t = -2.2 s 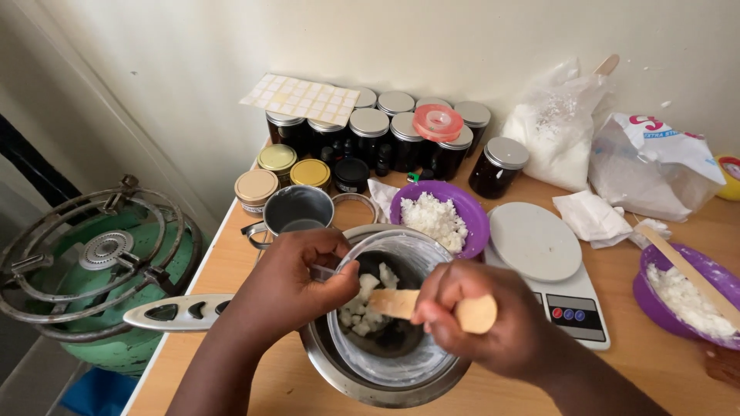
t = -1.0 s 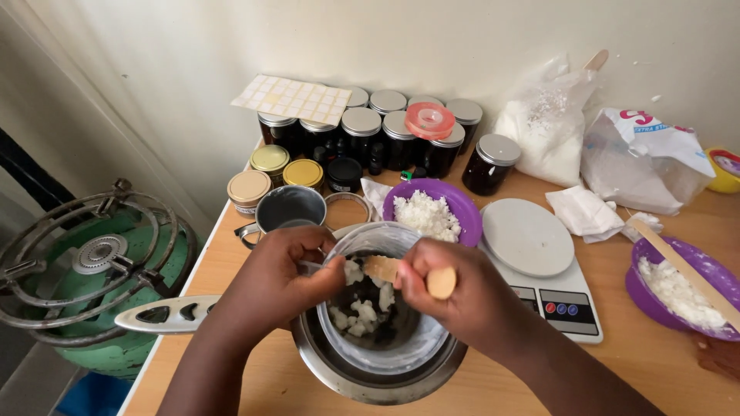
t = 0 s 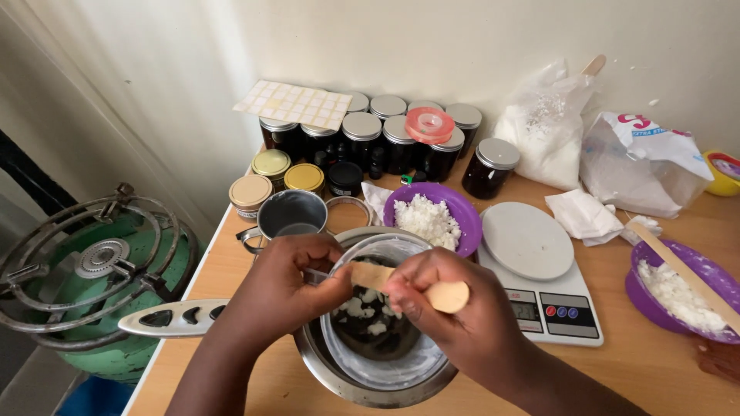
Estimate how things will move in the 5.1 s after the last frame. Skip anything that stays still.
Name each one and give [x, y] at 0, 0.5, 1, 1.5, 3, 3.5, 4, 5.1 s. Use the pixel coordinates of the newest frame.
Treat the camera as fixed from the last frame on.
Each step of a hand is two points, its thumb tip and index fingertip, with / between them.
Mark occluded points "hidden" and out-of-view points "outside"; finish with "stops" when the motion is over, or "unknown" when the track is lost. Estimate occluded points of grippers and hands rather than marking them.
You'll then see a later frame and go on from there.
wooden stirring stick: [405, 285] [445, 299] [413, 312] [418, 300] [455, 284] [417, 282] [419, 306] [431, 312]
right hand: [396, 292]/[401, 301] [415, 318]/[428, 308] [392, 322]/[391, 327] [401, 297]/[421, 315] [454, 262]/[451, 285] [417, 276]/[421, 295] [408, 289]/[440, 311] [424, 283]/[437, 314]

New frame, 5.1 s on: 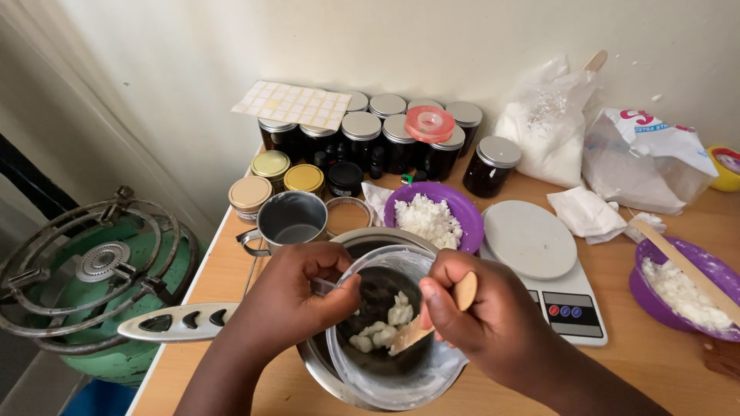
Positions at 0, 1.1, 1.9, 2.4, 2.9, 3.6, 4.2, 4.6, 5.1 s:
wooden stirring stick: [432, 315] [426, 300] [409, 323] [413, 323] [432, 316] [465, 245] [562, 213] [535, 242] [543, 221]
left hand: [358, 282]/[343, 296] [357, 283]/[342, 296] [356, 282]/[341, 297] [358, 283]/[342, 296] [357, 283]/[342, 298] [353, 281]/[334, 295] [349, 293]/[336, 304] [348, 285]/[335, 299] [348, 293]/[337, 305]
right hand: [425, 286]/[439, 317] [425, 278]/[425, 307] [410, 307]/[412, 333] [406, 320]/[417, 335] [419, 306]/[441, 321] [503, 212]/[481, 223] [642, 150]/[607, 176] [606, 200]/[583, 203] [596, 185]/[579, 196]

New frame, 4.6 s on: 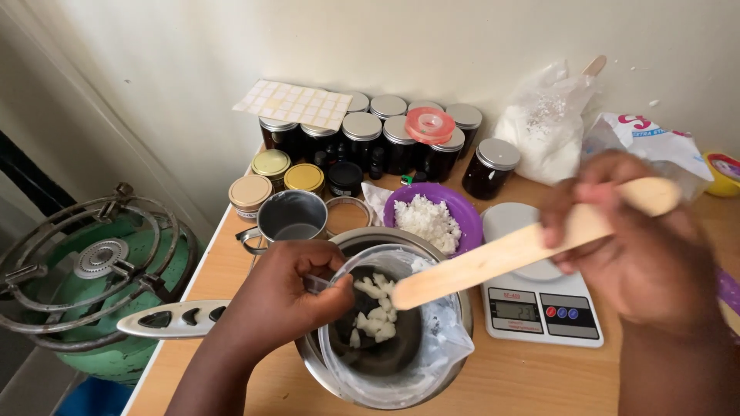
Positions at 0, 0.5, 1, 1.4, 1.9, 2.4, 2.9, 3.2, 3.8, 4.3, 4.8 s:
clear plastic measuring jug: [391, 325] [392, 330] [391, 313] [391, 307] [390, 307] [391, 309] [392, 312] [391, 317] stops
wooden stirring stick: [534, 242] [542, 221] [593, 267] [526, 255] [477, 237] [397, 304] [426, 286] [412, 270] [418, 291] [421, 298] [414, 293]
left hand: [348, 283]/[336, 297] [348, 291]/[337, 302] [346, 271]/[333, 289] [344, 270]/[332, 287] [347, 263]/[331, 286] [351, 269]/[337, 285] [354, 273]/[335, 289] [355, 278]/[335, 291] [348, 277]/[330, 289] [348, 278]/[331, 287] [348, 285]/[335, 290]
right hand: [605, 200]/[582, 203] [595, 186]/[577, 197] [638, 223]/[605, 237] [562, 224]/[548, 229] [520, 237]/[505, 230] [411, 306]/[384, 294] [450, 295]/[411, 296] [426, 270]/[409, 264] [423, 296]/[407, 277] [430, 284]/[413, 286] [424, 292]/[401, 284]

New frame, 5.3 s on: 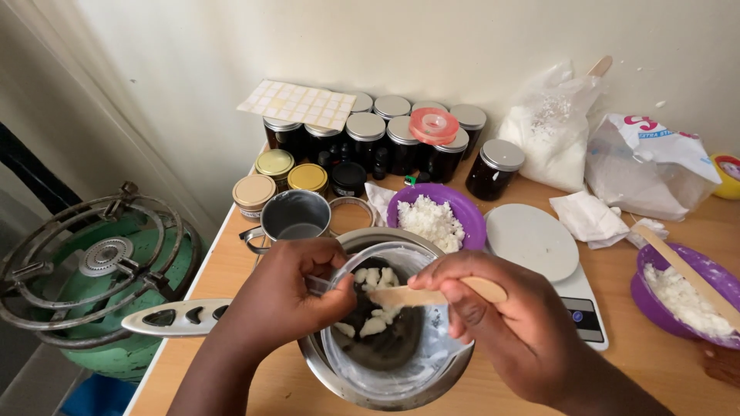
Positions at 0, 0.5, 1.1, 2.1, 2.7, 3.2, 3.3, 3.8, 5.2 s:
wooden stirring stick: [437, 295] [414, 308] [441, 293] [413, 296] [412, 299] [412, 301] [418, 304] [404, 326] [411, 296]
right hand: [447, 295]/[420, 288] [419, 294]/[401, 301] [444, 298]/[423, 293] [401, 305]/[393, 314] [413, 287]/[398, 290] [414, 289]/[402, 295] [417, 291]/[407, 297] [402, 319]/[384, 317] [418, 286]/[401, 283]

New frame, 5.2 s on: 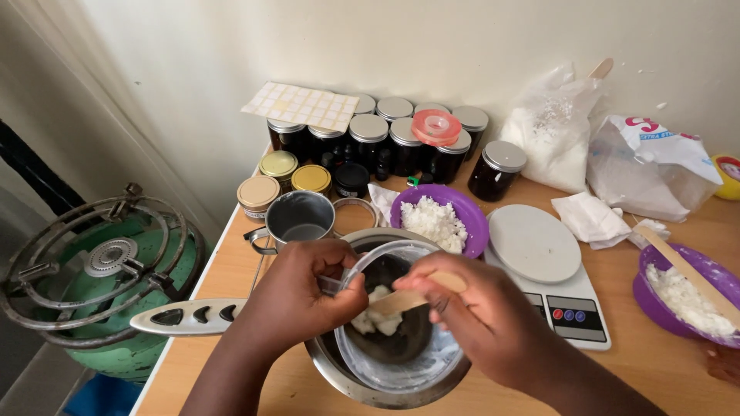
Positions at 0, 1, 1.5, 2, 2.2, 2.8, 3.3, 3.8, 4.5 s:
wooden stirring stick: [416, 296] [415, 301] [413, 302] [426, 296] [443, 281] [423, 294] [415, 311] [419, 300] [431, 306]
right hand: [424, 286]/[407, 283] [430, 279]/[407, 287] [421, 281]/[402, 291] [441, 293]/[418, 293] [450, 259]/[432, 271] [421, 287]/[410, 292] [410, 315]/[397, 313] [418, 310]/[397, 301] [422, 309]/[406, 295]

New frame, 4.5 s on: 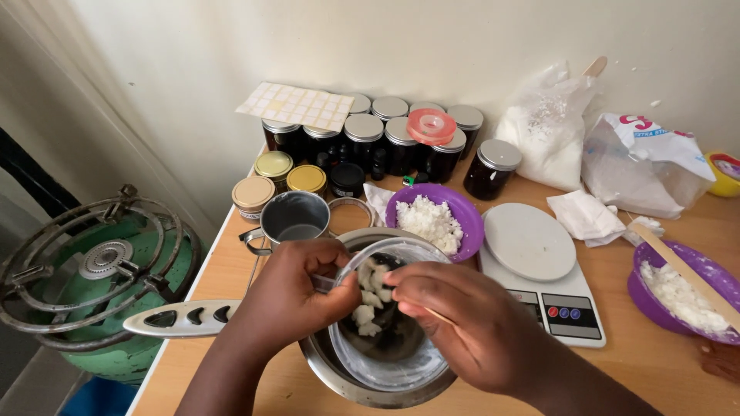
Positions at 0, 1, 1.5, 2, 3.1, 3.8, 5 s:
wooden stirring stick: [423, 306] [440, 281] [413, 299] [430, 288] [415, 304] [422, 300] [429, 299]
right hand: [414, 310]/[398, 296] [462, 267]/[440, 266] [417, 286]/[403, 295] [434, 284]/[418, 276] [416, 288]/[406, 296] [419, 284]/[408, 297] [426, 304]/[403, 291]

